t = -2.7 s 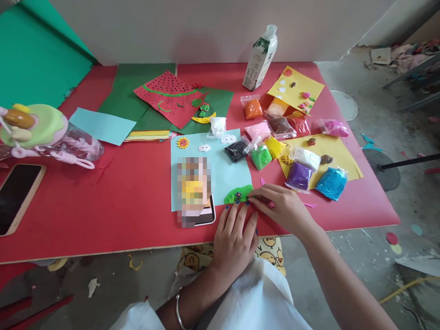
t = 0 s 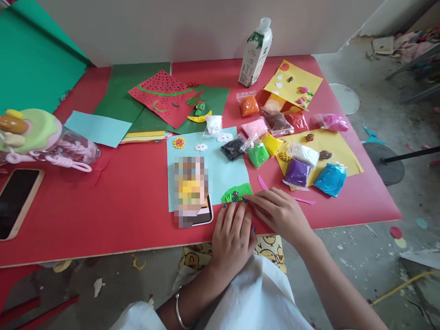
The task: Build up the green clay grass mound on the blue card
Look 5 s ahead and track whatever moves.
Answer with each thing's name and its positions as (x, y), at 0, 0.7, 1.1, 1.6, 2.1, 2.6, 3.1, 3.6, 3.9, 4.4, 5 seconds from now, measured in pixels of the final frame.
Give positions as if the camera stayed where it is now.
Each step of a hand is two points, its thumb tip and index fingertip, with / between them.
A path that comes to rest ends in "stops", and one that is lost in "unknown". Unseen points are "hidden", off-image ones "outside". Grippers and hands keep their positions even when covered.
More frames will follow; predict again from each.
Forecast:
small dark clay piece: hidden (263, 211) (262, 213) (266, 218) (268, 223) (266, 222) (252, 208) (253, 207) (257, 210) stops
left hand: (248, 227)/(250, 213) (248, 227)/(252, 214) (251, 220)/(258, 214) (260, 222)/(267, 220) (263, 222)/(268, 222) (257, 222)/(265, 226) (247, 211)/(251, 209) (249, 209)/(252, 207) (252, 213)/(255, 209) stops
right hand: (253, 204)/(244, 198) (271, 204)/(262, 201) (267, 213)/(264, 213) (270, 218)/(266, 221) (271, 223)/(267, 225) (272, 223)/(268, 227) (267, 210)/(260, 211) (271, 208)/(261, 206) (267, 214)/(260, 211) (269, 213)/(260, 211) (266, 211)/(264, 212)

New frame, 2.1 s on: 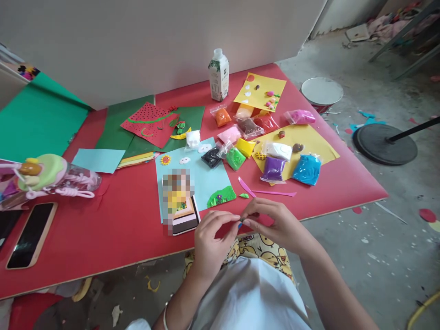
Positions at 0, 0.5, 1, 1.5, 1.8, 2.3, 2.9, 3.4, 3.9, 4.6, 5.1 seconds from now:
small dark clay piece: (241, 221) (241, 221) (229, 210) (230, 209) (232, 211) (233, 210) (233, 210) (232, 209) (233, 209) (231, 207) (228, 205)
left hand: (238, 221)/(241, 220) (234, 222)/(240, 224) (225, 213)/(228, 211) (226, 211)/(229, 209) (229, 214)/(233, 211) (230, 213)/(233, 211) (230, 212)/(234, 211) (229, 212)/(232, 210) (230, 213)/(235, 210) (228, 208)/(230, 208) (226, 207)/(229, 206)
right hand: (243, 220)/(242, 223) (246, 221)/(243, 225) (246, 210)/(241, 212) (245, 207)/(237, 207) (240, 213)/(233, 211) (242, 212)/(231, 211) (238, 210)/(235, 211) (240, 210)/(233, 210) (240, 209)/(235, 211) (234, 207)/(233, 209) (230, 207)/(229, 209)

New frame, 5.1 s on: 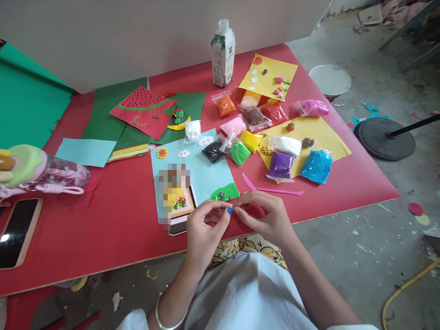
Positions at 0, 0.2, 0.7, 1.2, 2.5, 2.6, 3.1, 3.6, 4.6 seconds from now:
small dark clay piece: (232, 206) (229, 208) (230, 201) (230, 198) (229, 198) (229, 198) (228, 198) (230, 197) (241, 210)
left hand: (230, 208)/(233, 207) (224, 209)/(230, 202) (223, 203)/(228, 200) (225, 197)/(228, 197) (224, 198)/(228, 197) (224, 198)/(228, 197) (223, 200)/(226, 199) (224, 202)/(229, 199) (255, 241)/(261, 233)
right hand: (235, 208)/(233, 210) (235, 207)/(233, 210) (236, 203)/(235, 206) (240, 198)/(234, 199) (238, 200)/(232, 200) (238, 200)/(233, 199) (238, 200)/(233, 199) (239, 199)/(232, 197) (252, 183)/(245, 176)

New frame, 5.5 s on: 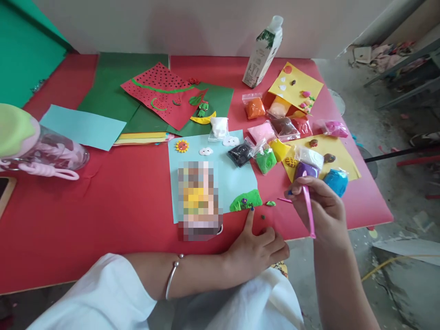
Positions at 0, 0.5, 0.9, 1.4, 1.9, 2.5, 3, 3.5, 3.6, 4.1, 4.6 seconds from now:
pink plastic clay knife: (309, 207) (289, 213) (294, 211) (281, 201) stops
right hand: (298, 194)/(295, 182) (269, 202)/(269, 199) (272, 198)/(277, 198) (263, 201)/(259, 204) (260, 202)/(257, 205) stops

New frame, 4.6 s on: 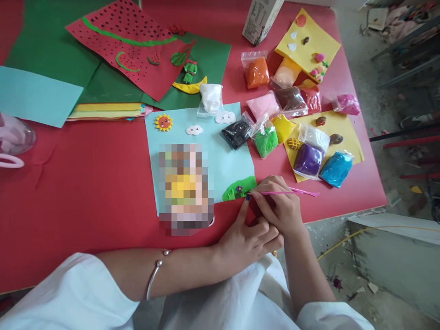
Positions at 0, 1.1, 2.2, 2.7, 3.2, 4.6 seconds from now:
pink plastic clay knife: (282, 192) (306, 204) (305, 183) stops
small green clay piece: hidden hidden (271, 190) (271, 190) (271, 190) (285, 215)
left hand: (267, 239)/(276, 233) (266, 237)/(275, 233) (258, 206)/(258, 209) (262, 209)/(268, 210) (272, 215)/(277, 216) (270, 213)/(275, 212)
right hand: (255, 191)/(252, 197) (270, 193)/(265, 195) (281, 209)/(272, 202) (281, 213)/(275, 206) (288, 217)/(284, 217) (281, 212)/(274, 210)

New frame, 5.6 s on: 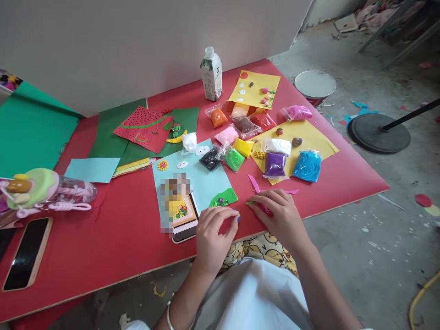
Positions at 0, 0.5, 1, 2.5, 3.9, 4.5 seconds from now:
left hand: (234, 216)/(239, 216) (243, 217)/(249, 217) (277, 242)/(269, 210) (255, 216)/(259, 211) (250, 213)/(256, 213) (239, 207)/(243, 203)
right hand: (252, 205)/(247, 202) (276, 205)/(257, 188) (297, 180)/(269, 151) (283, 182)/(263, 158) (276, 187)/(252, 176) (246, 204)/(246, 208)

